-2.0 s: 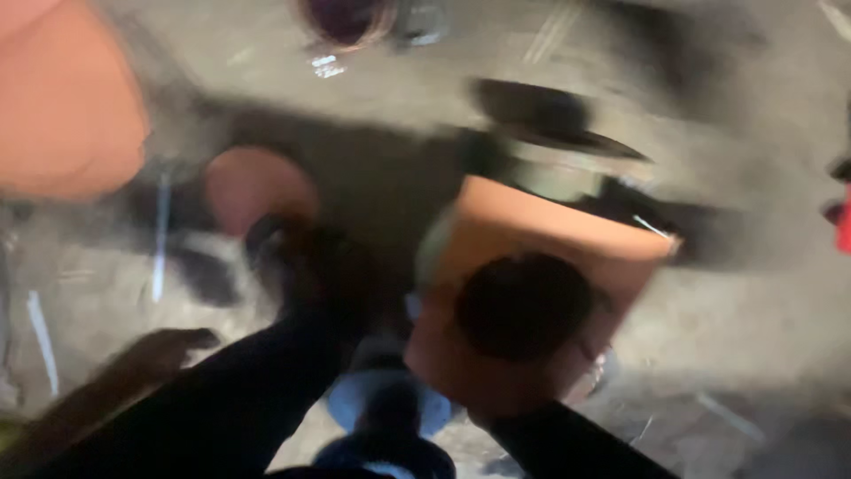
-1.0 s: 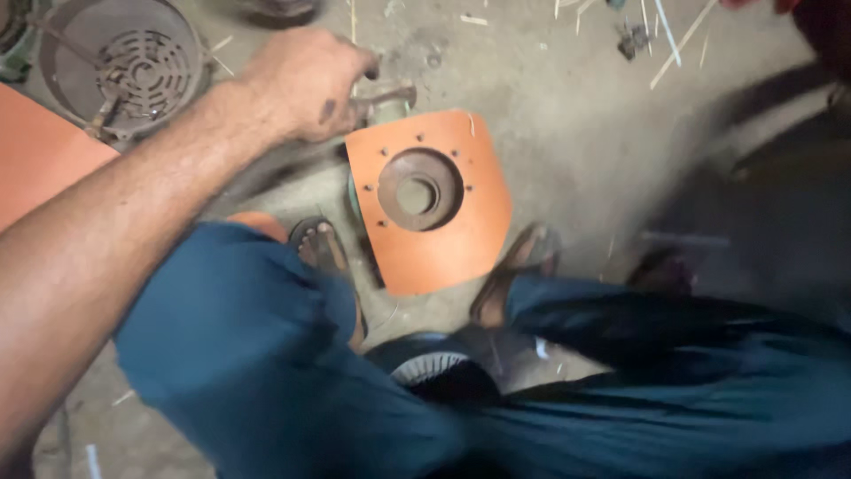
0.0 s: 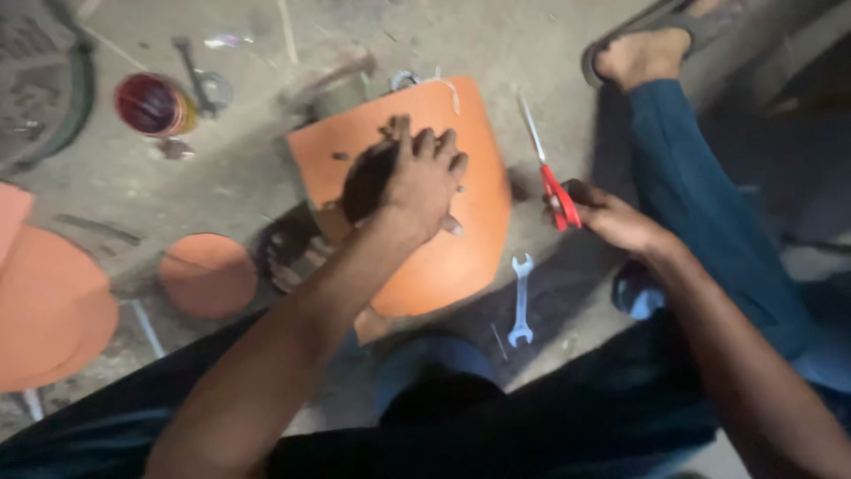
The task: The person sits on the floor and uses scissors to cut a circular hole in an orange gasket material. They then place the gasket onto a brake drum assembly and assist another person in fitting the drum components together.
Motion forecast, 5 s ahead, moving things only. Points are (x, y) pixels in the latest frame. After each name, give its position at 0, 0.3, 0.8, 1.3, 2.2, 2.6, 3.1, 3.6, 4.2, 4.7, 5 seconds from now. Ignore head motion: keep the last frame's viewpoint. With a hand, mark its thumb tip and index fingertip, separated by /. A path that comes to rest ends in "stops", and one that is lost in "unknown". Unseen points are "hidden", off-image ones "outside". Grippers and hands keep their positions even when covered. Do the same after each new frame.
red-handled scissors: (548, 173) (530, 234) (506, 270) (499, 266) (505, 271) (499, 270) (501, 267) (502, 266) (497, 245) stops
left hand: (452, 235)/(462, 151) (449, 232)/(458, 156) (446, 231)/(460, 200) (442, 230)/(455, 197) (443, 231)/(460, 198) (443, 230)/(454, 200) (445, 231)/(453, 201) (444, 228)/(456, 192) (443, 231)/(455, 197) (443, 230)/(455, 191) (443, 228)/(455, 182)
right hand: (554, 206)/(545, 201) (526, 272)/(522, 260) (498, 296)/(492, 298) (502, 292)/(489, 291) (525, 315)/(508, 295) (511, 314)/(500, 295) (511, 309)/(505, 292) (511, 310)/(511, 284) (504, 284)/(504, 260) (505, 283)/(503, 271) (506, 277)/(504, 262)

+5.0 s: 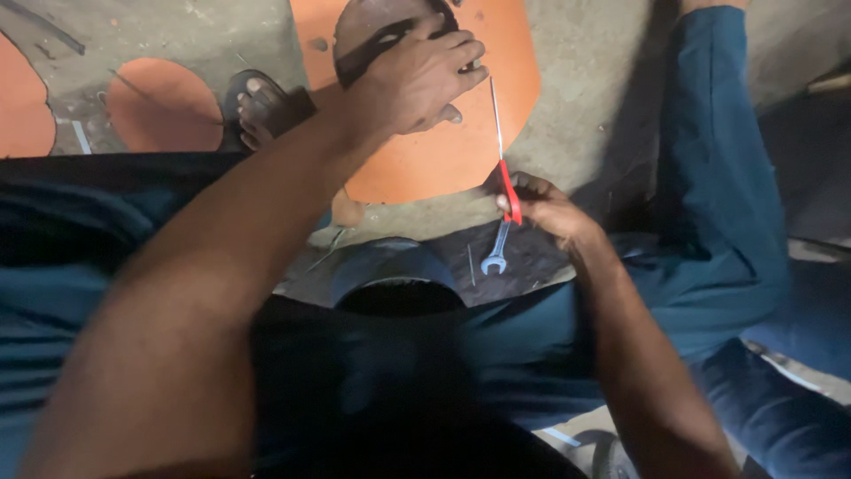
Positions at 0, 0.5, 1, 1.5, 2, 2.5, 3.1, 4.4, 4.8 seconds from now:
red-handled scissors: (503, 158) (504, 145) (504, 142) (503, 129) (500, 124) (496, 120) (498, 118) (503, 107) (506, 104)
right hand: (501, 199)/(501, 185) (500, 190)/(499, 177) (502, 181)/(499, 175) (499, 173)/(494, 168) (498, 166)/(493, 162) (493, 160)/(491, 157) (502, 159)/(497, 153) (513, 148)/(505, 143) (514, 147)/(512, 133)

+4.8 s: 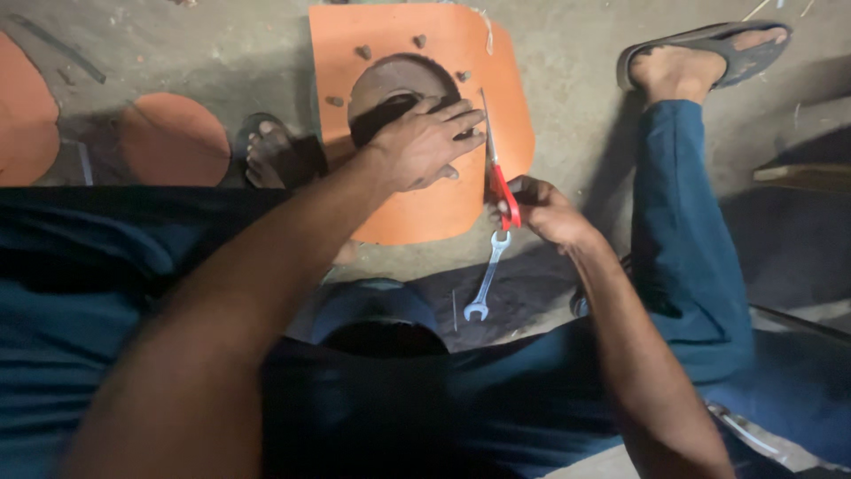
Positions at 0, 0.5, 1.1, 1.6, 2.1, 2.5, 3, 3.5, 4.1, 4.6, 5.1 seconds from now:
red-handled scissors: (496, 164) (492, 149) (489, 148) (493, 151) (492, 154) (493, 154) (492, 154) (498, 152) (498, 145) (499, 136) (505, 124)
left hand: (450, 180)/(479, 137) (449, 180)/(479, 136) (448, 180)/(479, 138) (449, 186)/(481, 140) (435, 169)/(460, 100) (434, 173)/(469, 95) stops
right hand: (501, 204)/(500, 191) (495, 188)/(493, 155) (490, 190)/(492, 154) (493, 189)/(497, 156) (495, 192)/(496, 161) (496, 195)/(496, 161) (493, 195)/(497, 162) (505, 192)/(501, 158) (505, 184)/(501, 150) (517, 169)/(501, 148) (523, 164)/(509, 134)

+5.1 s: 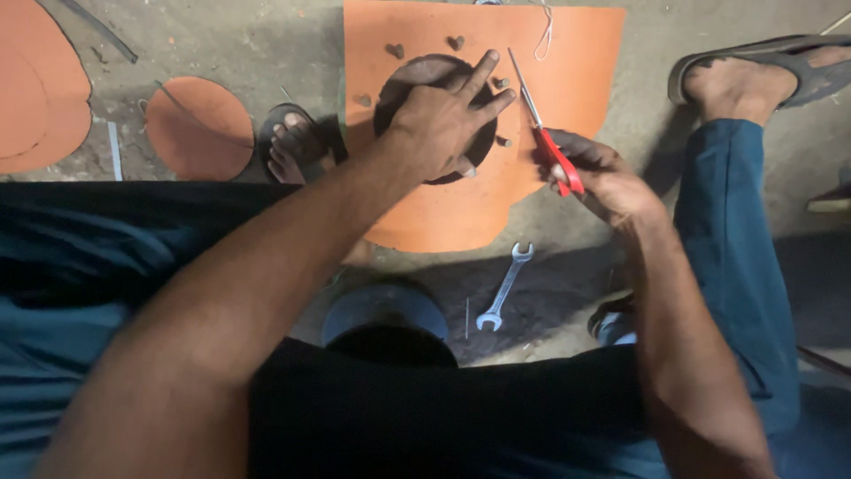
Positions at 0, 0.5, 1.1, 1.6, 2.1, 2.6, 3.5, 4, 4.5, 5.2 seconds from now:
red-handled scissors: (541, 129) (549, 121) (545, 123) (548, 122) (539, 90) (541, 92) (541, 54) (543, 49) (567, 30) (566, 31)
right hand: (556, 174)/(545, 139) (572, 165)/(554, 125) (561, 165)/(548, 130) (566, 163)/(554, 131) (567, 129)/(545, 95) (571, 128)/(550, 95) (582, 75)/(545, 55) (590, 65)/(554, 47) (628, 47)/(584, 28) (641, 49)/(598, 31)

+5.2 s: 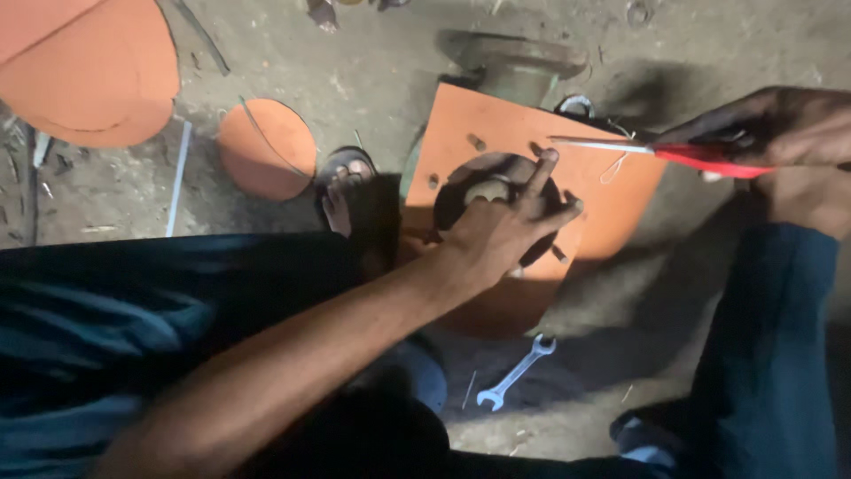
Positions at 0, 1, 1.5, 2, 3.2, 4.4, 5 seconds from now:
red-handled scissors: (657, 150) (640, 143) (603, 140) (606, 140) (598, 132) (585, 127) (668, 114)
left hand: (512, 247)/(576, 209) (525, 235)/(583, 213) (528, 238)/(585, 209) (525, 236)/(589, 208) (519, 223)/(520, 189) (498, 223)/(493, 205) (494, 217)/(507, 182)
right hand: (734, 196)/(691, 159) (713, 190)/(679, 153) (674, 157)/(623, 126) (684, 150)/(630, 134) (656, 136)/(628, 111) (658, 123)/(612, 115) (741, 156)/(694, 103)

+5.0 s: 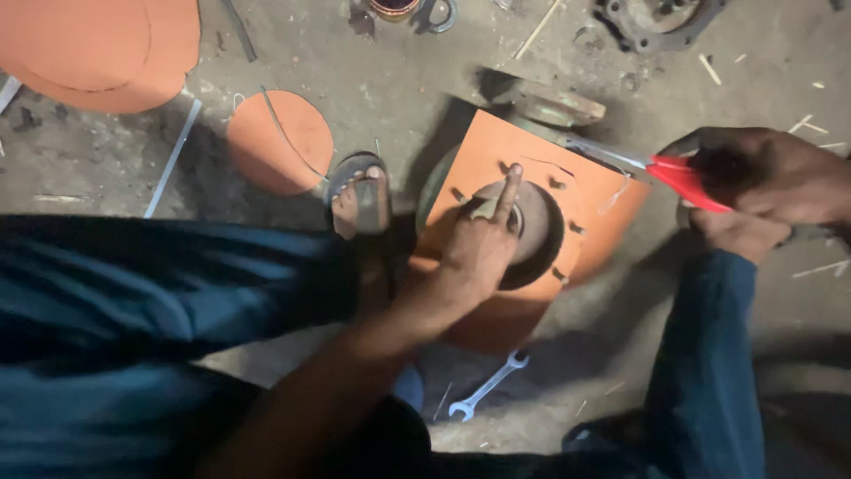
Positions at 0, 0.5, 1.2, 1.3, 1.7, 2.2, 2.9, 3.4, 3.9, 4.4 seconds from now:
red-handled scissors: (650, 168) (687, 133) (619, 333) (633, 320) (618, 299) (605, 274) (585, 286) stops
left hand: (491, 236)/(505, 206) (443, 210)/(449, 189) (446, 284)/(410, 234) (453, 290)/(419, 238) (512, 328)/(543, 286) (491, 334)/(515, 303) (493, 368)/(509, 326) (497, 367)/(511, 333) (481, 376)/(511, 343) (484, 378)/(508, 342)
right hand: (704, 209)/(671, 162) (651, 209)/(673, 156) (657, 375)/(632, 325) (664, 360)/(650, 312) (657, 329)/(635, 291) (652, 292)/(616, 267) (622, 303)/(591, 273) (634, 279)/(600, 254) (629, 268)/(586, 256) (633, 276)/(585, 265)

